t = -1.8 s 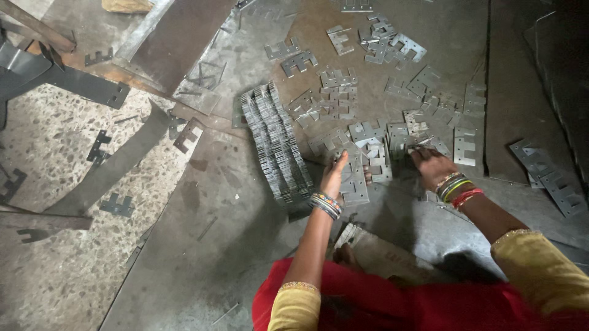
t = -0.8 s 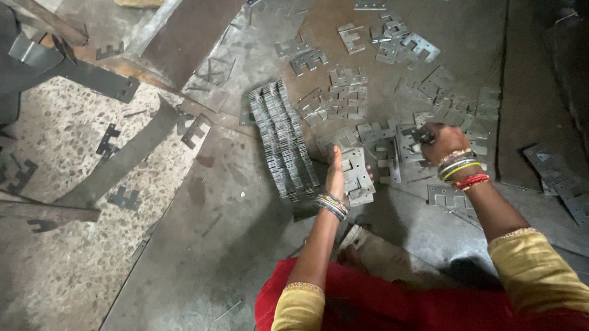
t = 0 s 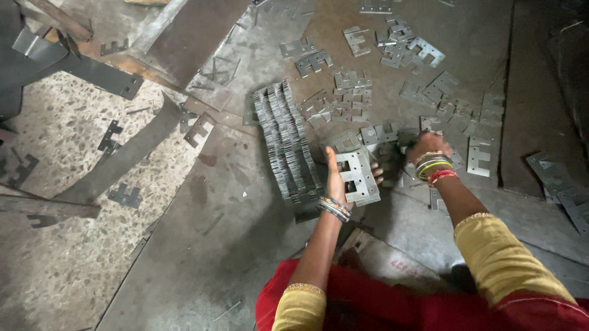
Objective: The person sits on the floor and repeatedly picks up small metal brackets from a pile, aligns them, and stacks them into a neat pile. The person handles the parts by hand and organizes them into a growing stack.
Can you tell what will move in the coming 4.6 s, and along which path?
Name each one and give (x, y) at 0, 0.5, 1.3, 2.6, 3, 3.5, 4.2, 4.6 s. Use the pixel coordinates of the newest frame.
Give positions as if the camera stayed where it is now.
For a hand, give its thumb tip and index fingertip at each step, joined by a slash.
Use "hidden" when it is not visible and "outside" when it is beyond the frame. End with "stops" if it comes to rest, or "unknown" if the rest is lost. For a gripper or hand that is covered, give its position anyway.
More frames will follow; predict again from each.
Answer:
left hand: (326, 154)/(368, 157) (343, 144)/(353, 144) (351, 161)/(346, 160) (337, 150)/(355, 155) (333, 147)/(356, 151) (336, 146)/(352, 152) (351, 147)/(361, 153) (346, 146)/(361, 152)
right hand: (407, 153)/(425, 146) (394, 144)/(399, 145) (394, 151)/(392, 143) (393, 181)/(401, 159) (396, 149)/(404, 137) (382, 136)/(389, 125) (421, 149)/(424, 147) (422, 146)/(423, 131)

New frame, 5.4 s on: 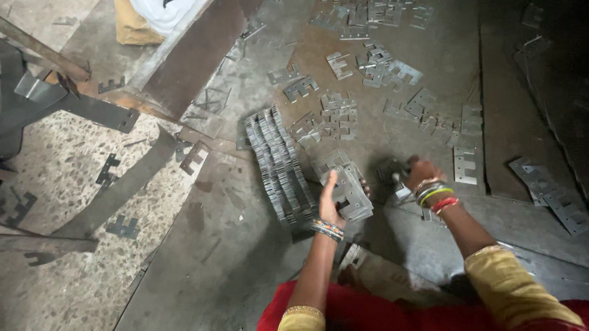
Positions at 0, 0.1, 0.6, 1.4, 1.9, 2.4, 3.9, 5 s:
bundle of E-shaped metal plates: (349, 192) (349, 192) (347, 192) (360, 188) (351, 195) (344, 194) (342, 194) (342, 187)
E-shaped metal plate: hidden hidden hidden hidden hidden hidden (381, 173) (385, 156)
left hand: (330, 172)/(351, 174) (339, 173)/(351, 173) (330, 173)/(347, 172) (343, 174)/(353, 176) (351, 176)/(352, 175) (315, 172)/(346, 175) (321, 174)/(340, 173) (331, 175)/(324, 173)
right hand: (398, 178)/(413, 164) (399, 181)/(410, 165) (408, 161)/(407, 154) (419, 155)/(416, 139) (442, 129)/(445, 127) (410, 170)/(424, 161) (383, 168)/(387, 147) (396, 156)/(395, 147)

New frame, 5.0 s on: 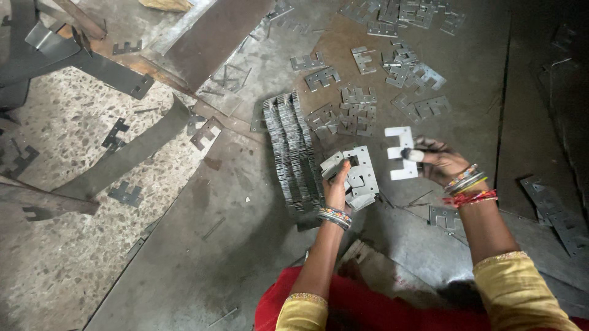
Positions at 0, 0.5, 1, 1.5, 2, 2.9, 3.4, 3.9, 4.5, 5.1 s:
bundle of E-shaped metal plates: (354, 178) (359, 178) (353, 181) (354, 178) (345, 179) (327, 174) (320, 174) (338, 178) (353, 181) (358, 177)
E-shaped metal plate: (401, 153) (372, 162) (372, 156) hidden hidden hidden hidden hidden hidden hidden
left hand: (345, 165)/(337, 162) (339, 161)/(346, 159) (320, 159)/(343, 154) (317, 161)/(332, 159) (308, 163)/(322, 156) (299, 159)/(312, 157) (291, 159)/(304, 155) (308, 157)/(334, 159) (347, 159)/(359, 162) (347, 158)/(354, 160)
right hand: (414, 154)/(413, 144) (383, 163)/(383, 154) (388, 155)/(385, 149) (371, 177)/(368, 163) (407, 185)/(398, 173) (354, 107)/(354, 95) (324, 134)/(326, 108) (410, 163)/(399, 145) (402, 159)/(386, 141) (401, 152)/(397, 140)

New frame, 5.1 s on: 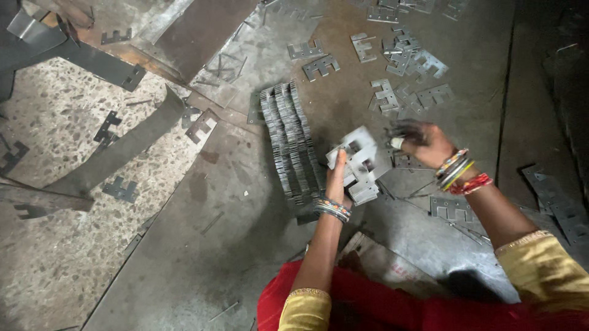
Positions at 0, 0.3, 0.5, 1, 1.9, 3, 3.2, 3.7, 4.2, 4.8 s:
bundle of E-shaped metal plates: (357, 171) (359, 170) (360, 169) (355, 174) (352, 175) (352, 171) (353, 171) (342, 168) (336, 168) (346, 170)
left hand: (345, 152)/(352, 153) (353, 159)/(348, 154) (356, 160)/(354, 154) (361, 158)/(355, 151) (337, 154)/(357, 156) (343, 154)/(360, 158) (349, 154)/(355, 154) (337, 152)/(343, 148) (329, 151)/(342, 149) (345, 154)/(353, 153)
right hand: (401, 145)/(397, 132) (422, 164)/(415, 149) (421, 149)/(420, 138) (387, 162)/(379, 148) (399, 162)/(394, 143) (430, 185)/(427, 163) (421, 165)/(427, 151) (362, 169)/(357, 158) (420, 159)/(420, 145) (418, 157)/(428, 143)

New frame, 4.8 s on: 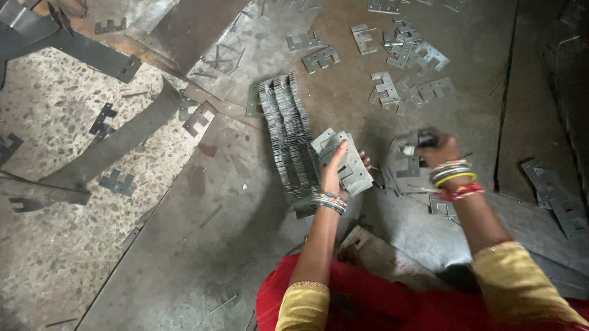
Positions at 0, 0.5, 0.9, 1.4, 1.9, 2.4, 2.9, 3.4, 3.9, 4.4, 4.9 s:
bundle of E-shaped metal plates: (343, 163) (347, 166) (346, 166) (346, 169) (392, 212) (373, 199) (372, 201) (362, 201) (361, 200) (360, 201) (364, 192)
E-shaped metal plate: (406, 154) (406, 151) (392, 144) hidden hidden hidden hidden hidden hidden hidden hidden
left hand: (342, 146)/(350, 146) (349, 152)/(356, 151) (344, 148)/(351, 148) (359, 158)/(354, 150) (378, 228)/(386, 198) (351, 166)/(363, 168) (348, 170)/(360, 164) (331, 181)/(315, 159) (306, 193)/(316, 158) (302, 191)/(313, 157) (306, 193)/(298, 150)
right hand: (416, 149)/(426, 136) (402, 161)/(417, 143) (403, 144)/(408, 130) (396, 167)/(400, 151) (390, 230)/(401, 188) (375, 214)/(397, 176) (372, 221)/(396, 183) (373, 215)/(374, 187) (367, 212)/(368, 188) (370, 212)/(369, 187) (361, 218)/(368, 188)

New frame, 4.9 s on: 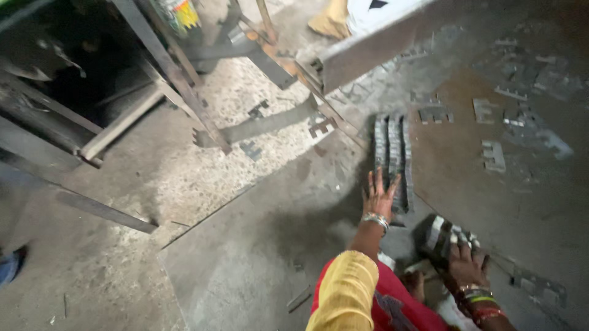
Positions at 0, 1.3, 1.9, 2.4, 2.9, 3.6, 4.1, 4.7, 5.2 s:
bundle of E-shaped metal plates: (448, 238) (450, 240) (450, 242) (452, 244) (448, 245) (442, 242) (391, 217) (386, 217) (390, 214)
left hand: (391, 216)/(398, 175) (396, 214)/(381, 170) (397, 214)/(382, 170) (398, 214)/(382, 172) (397, 214)/(382, 172) (397, 205)/(359, 177) (376, 187)/(361, 188) (374, 187)/(368, 192) (380, 201)/(376, 203)
right hand: (438, 263)/(454, 236) (444, 266)/(461, 245) (449, 266)/(466, 248) (456, 264)/(472, 245) (440, 270)/(449, 248) (453, 259)/(451, 239) (402, 227)/(402, 201) (414, 234)/(406, 210) (410, 229)/(403, 210)

